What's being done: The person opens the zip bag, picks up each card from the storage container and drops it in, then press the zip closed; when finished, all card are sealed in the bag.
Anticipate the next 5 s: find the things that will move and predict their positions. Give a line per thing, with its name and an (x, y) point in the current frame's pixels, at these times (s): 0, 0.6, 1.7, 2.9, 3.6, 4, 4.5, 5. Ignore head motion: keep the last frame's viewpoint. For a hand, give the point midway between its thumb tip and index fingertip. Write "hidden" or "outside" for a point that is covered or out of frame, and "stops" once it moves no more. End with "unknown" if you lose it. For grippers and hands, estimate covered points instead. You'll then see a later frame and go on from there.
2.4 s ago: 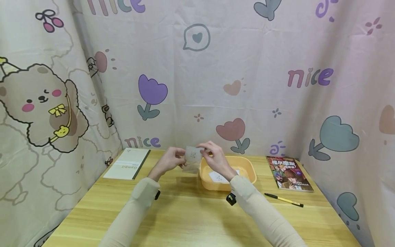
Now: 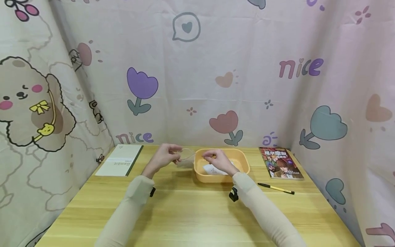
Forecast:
white paper card: (214, 169) (214, 169) (213, 169) (215, 166) (211, 161) (209, 157) (205, 150) (202, 145)
right hand: (199, 159) (208, 161) (210, 169) (212, 163) (210, 155) (208, 150) (204, 144) (203, 139)

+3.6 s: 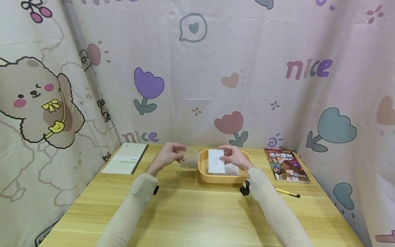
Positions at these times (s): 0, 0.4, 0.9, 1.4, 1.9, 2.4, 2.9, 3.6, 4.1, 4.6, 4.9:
white paper card: (216, 161) (214, 157) (210, 150) (207, 145) (201, 141) (197, 139) (196, 142) (194, 146) (192, 149) (192, 154) (192, 156)
right hand: (215, 155) (213, 151) (209, 145) (207, 139) (202, 137) (199, 137) (198, 139) (194, 142) (191, 145) (190, 148) (191, 151)

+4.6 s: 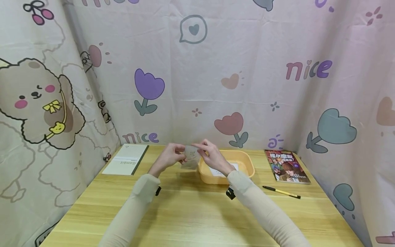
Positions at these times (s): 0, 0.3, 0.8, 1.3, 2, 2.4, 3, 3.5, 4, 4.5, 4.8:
white paper card: (192, 154) (192, 156) (191, 160) (191, 162) stops
right hand: (191, 149) (191, 152) (191, 153) (192, 156) (199, 154) (206, 157) (215, 166) (216, 169) (216, 171) (216, 166) (217, 164)

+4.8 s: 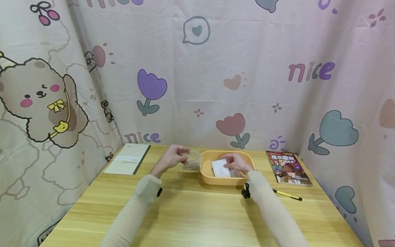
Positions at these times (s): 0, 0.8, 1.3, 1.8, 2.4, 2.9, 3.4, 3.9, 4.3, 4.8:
white paper card: (221, 168) (219, 165) (216, 162) (215, 157) (212, 149) (205, 143) (201, 143) (198, 150) (196, 154) (195, 157)
right hand: (219, 164) (217, 159) (216, 155) (215, 150) (214, 144) (210, 140) (207, 142) (200, 147) (198, 151) (197, 153)

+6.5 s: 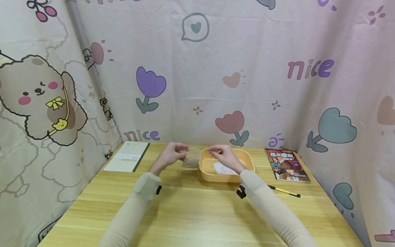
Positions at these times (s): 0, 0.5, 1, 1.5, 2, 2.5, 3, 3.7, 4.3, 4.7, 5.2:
white paper card: (223, 168) (223, 168) (223, 168) (223, 168) (224, 167) (223, 167) (221, 161) (218, 157) (215, 150) (213, 147) (207, 144)
right hand: (205, 153) (216, 154) (222, 162) (222, 165) (222, 168) (221, 165) (221, 156) (219, 152) (216, 146) (217, 144) (211, 141)

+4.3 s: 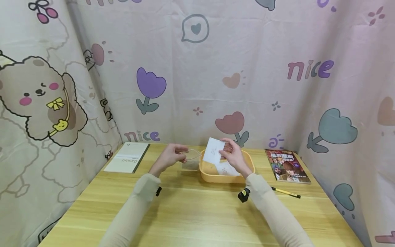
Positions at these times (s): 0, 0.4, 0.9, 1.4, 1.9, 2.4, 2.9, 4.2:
white paper card: (214, 151) (213, 148) (207, 145) (200, 142) (196, 151) (193, 155) (191, 160) (191, 164)
right hand: (216, 147) (217, 145) (211, 142) (205, 141) (198, 147) (196, 151) (195, 154) (198, 155)

